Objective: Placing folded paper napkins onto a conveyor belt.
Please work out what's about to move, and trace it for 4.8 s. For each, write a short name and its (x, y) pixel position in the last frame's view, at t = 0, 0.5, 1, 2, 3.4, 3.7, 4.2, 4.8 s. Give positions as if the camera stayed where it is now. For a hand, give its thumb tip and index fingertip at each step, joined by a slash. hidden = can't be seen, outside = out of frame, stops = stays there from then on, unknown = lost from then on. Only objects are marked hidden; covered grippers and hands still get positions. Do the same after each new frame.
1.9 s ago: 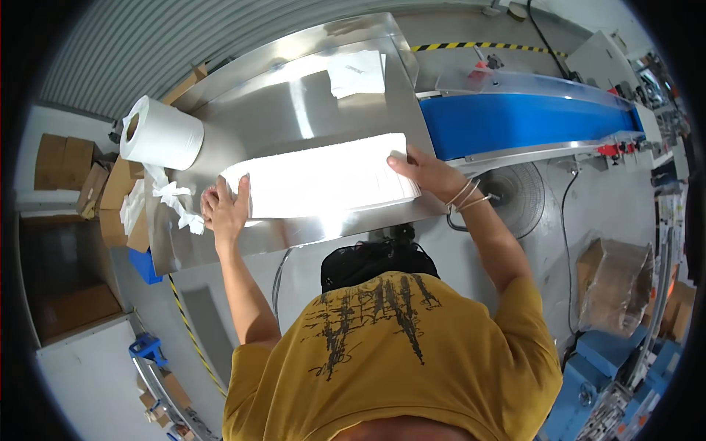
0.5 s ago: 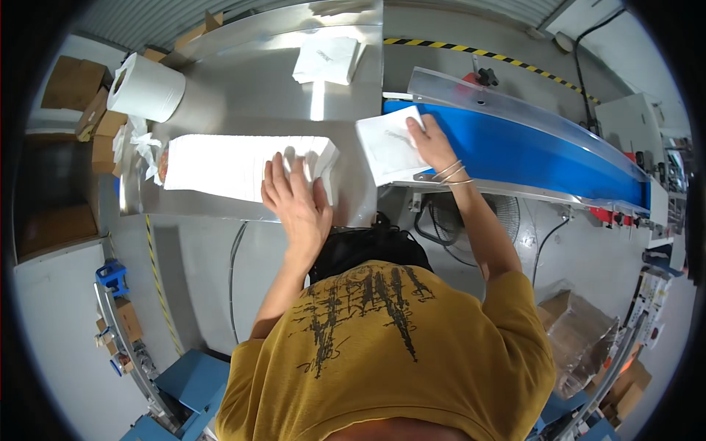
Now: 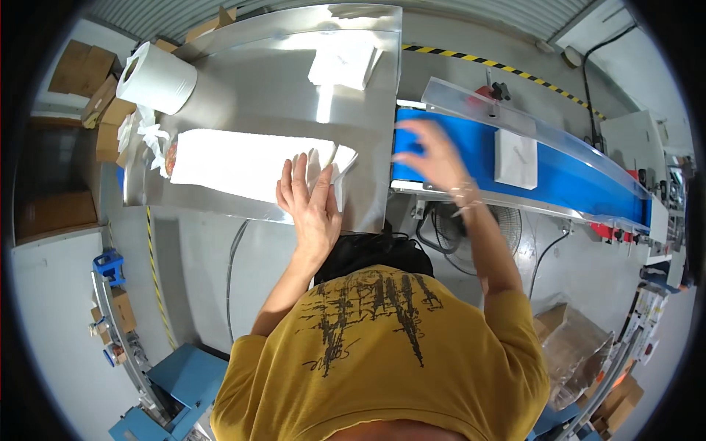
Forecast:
row of folded white napkins: (260, 165) (252, 162) (252, 166) (250, 163) (239, 163) (235, 158) stops
folded white napkin bundle: hidden (375, 166) (522, 157) (522, 157) hidden hidden hidden hidden
folded white napkin bundle: hidden hidden hidden (479, 145) (615, 212) (615, 212) (615, 212) hidden
folded white napkin bundle: hidden hidden hidden hidden (448, 141) (489, 160) stops
folded white napkin bundle: hidden hidden hidden hidden hidden (315, 166) (465, 144) (550, 168)
left hand: (325, 192)/(329, 167) (318, 189)/(309, 168) (315, 192)/(321, 171) (305, 183)/(303, 162) (287, 182)/(286, 164) (296, 185)/(294, 166) (285, 183)/(286, 167) (276, 180)/(275, 162)
right hand: (404, 157)/(406, 127) (387, 152)/(389, 142) (378, 168)/(377, 131) (489, 140)/(506, 133) (463, 126)/(477, 129) (330, 173)/(325, 144) (426, 142)/(445, 119) (464, 133)/(484, 133)

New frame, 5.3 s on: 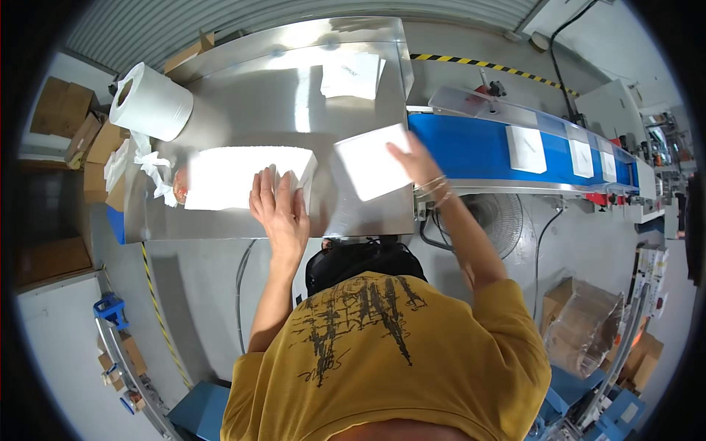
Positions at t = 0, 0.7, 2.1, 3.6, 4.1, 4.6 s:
row of folded white napkins: (249, 179) (243, 179) (232, 177) (226, 175) stops
folded white napkin bundle: (373, 162) (520, 147) (520, 147) hidden hidden hidden
folded white napkin bundle: hidden (348, 165) (610, 166) (610, 166) (610, 166) hidden
folded white napkin bundle: hidden hidden (284, 170) (540, 143) stops
folded white napkin bundle: hidden hidden hidden (277, 167) (603, 164) (603, 164)
left hand: (301, 193)/(289, 172) (287, 194)/(278, 174) (275, 188)/(260, 170) (263, 188)/(252, 167) (258, 189)/(256, 173) (244, 188)/(238, 169)
right hand: (391, 149)/(389, 139) (374, 151)/(378, 144) (335, 159)/(341, 149) (299, 169)/(296, 146) (410, 130)/(432, 108) (406, 131)/(409, 134)

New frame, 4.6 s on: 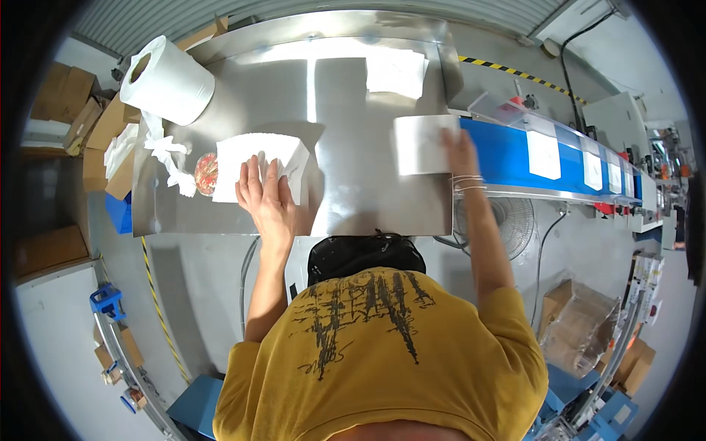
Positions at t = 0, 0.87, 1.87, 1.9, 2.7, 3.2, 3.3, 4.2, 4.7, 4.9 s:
row of folded white napkins: (260, 166) (255, 169) (318, 154) (330, 157) (351, 161) (344, 156) (347, 160) (385, 164) (388, 167) (384, 162)
folded white napkin bundle: (425, 144) (649, 189) (649, 189) (649, 189) (649, 189) (649, 189) (649, 189) hidden hidden hidden
folded white napkin bundle: hidden (448, 140) (552, 156) (552, 156) (552, 156) (552, 156) (552, 156) (552, 156) hidden hidden
folded white napkin bundle: hidden hidden (498, 142) (502, 142) (654, 202) stops
folded white napkin bundle: hidden hidden hidden hidden (514, 169) (492, 171) (489, 161) (622, 187) stops
folded white napkin bundle: hidden hidden hidden hidden hidden hidden hidden (520, 191) (606, 180) (606, 180)
left hand: (279, 183)/(274, 163) (270, 183)/(265, 165) (322, 183)/(301, 151) (333, 185)/(315, 151) (360, 190)/(374, 167) (360, 185)/(358, 163) (350, 182)/(349, 158) (396, 199)/(398, 177) (388, 196)/(395, 174) (391, 194)/(395, 174)
right hand: (440, 133)/(440, 135) (464, 131)/(469, 137) (500, 135)/(508, 136) (503, 136)/(514, 134) (390, 176)/(386, 148) (394, 167)/(391, 146) (423, 152)/(425, 138) (435, 172)/(431, 159) (477, 156)/(486, 133) (410, 180)/(403, 151)

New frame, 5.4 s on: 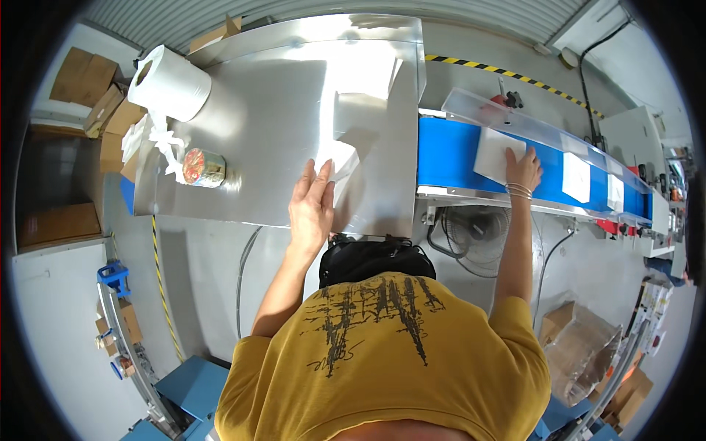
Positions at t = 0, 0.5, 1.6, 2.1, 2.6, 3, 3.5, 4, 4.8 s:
row of folded white napkins: (338, 165) (328, 163) (448, 159) (464, 176) (473, 176) (508, 187) (545, 168) (601, 186) hidden
folded white napkin bundle: (499, 157) (564, 174) (564, 174) (564, 174) hidden hidden hidden hidden hidden
folded white napkin bundle: hidden (348, 162) (501, 178) (519, 169) (563, 169) (648, 202) (648, 202) (648, 202) hidden
left hand: (329, 185)/(328, 162) (327, 188)/(334, 168) (397, 188)/(410, 155) (406, 180)/(407, 154) (408, 180)/(417, 154) (461, 179)/(476, 162) (436, 182)/(435, 156) (394, 184)/(398, 178) (373, 367)/(377, 369)
right hand: (506, 146)/(521, 145) (351, 177)/(346, 147) (421, 188)/(430, 163) (508, 151)/(506, 149) (565, 158)/(582, 151) (493, 173)/(473, 164) (550, 171)/(556, 162) (499, 198)/(517, 183) (336, 334)/(351, 334)

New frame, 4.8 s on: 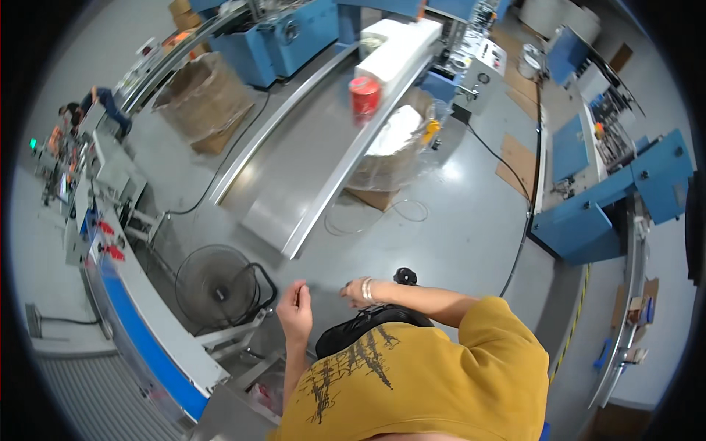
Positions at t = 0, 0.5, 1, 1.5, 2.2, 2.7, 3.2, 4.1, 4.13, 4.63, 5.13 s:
red canister: (365, 97) (365, 97) (356, 100) (314, 101) (309, 105) stops
long row of folded white napkins: (397, 55) (397, 55) (396, 52) (391, 58) (394, 63) (397, 59) (397, 59) (387, 69) (387, 69) (385, 70) (378, 76)
left hand: (303, 289)/(301, 282) (380, 174)/(357, 155) (363, 115)/(338, 91) (327, 118)/(312, 102) (377, 105)/(346, 104) (374, 107)/(342, 104) (375, 107)/(344, 105) (361, 91)/(343, 106) (363, 90)/(343, 105) (370, 83)/(341, 102) (354, 93)/(332, 110)
right hand: (351, 309)/(342, 297) (435, 211)/(432, 205) (366, 106)/(361, 92) (375, 112)/(364, 103) (422, 52)/(424, 41) (425, 53)/(423, 40) (426, 50)/(423, 40) (414, 46)/(417, 53) (413, 46)/(417, 54) (412, 45)/(416, 51) (408, 54)/(407, 58)

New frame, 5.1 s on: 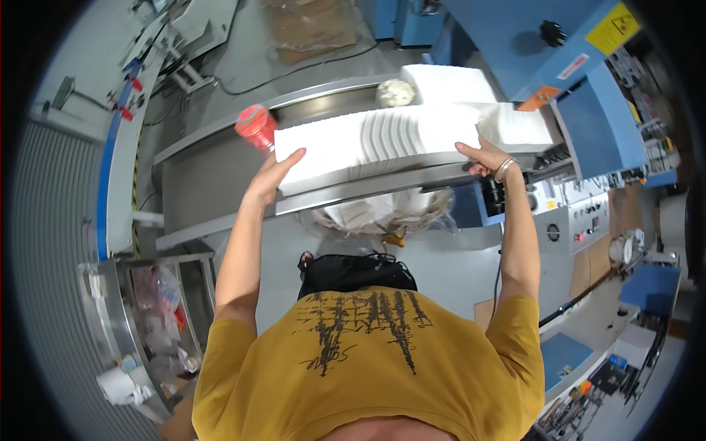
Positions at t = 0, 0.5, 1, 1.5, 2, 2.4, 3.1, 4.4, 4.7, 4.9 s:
long row of folded white napkins: (375, 143) (251, 173) (246, 178) (244, 182) (166, 213) (130, 297) (124, 331) (115, 304) (114, 308) (121, 311)
left hand: (302, 151)/(293, 144) (167, 191)/(182, 191) (193, 193)/(202, 188) (202, 210)/(200, 191) (147, 268)/(136, 250) (134, 334)/(130, 329) (132, 360)/(146, 362) (123, 278)/(119, 258) (123, 281)/(115, 265) (123, 284)/(115, 266)
right hand: (456, 144)/(470, 142) (335, 132)/(349, 145) (287, 163)/(323, 142) (302, 174)/(314, 154) (231, 177)/(240, 150) (135, 253)/(132, 238) (107, 299)/(113, 295) (121, 344)/(126, 355) (122, 352)/(123, 362) (97, 297)/(90, 305)

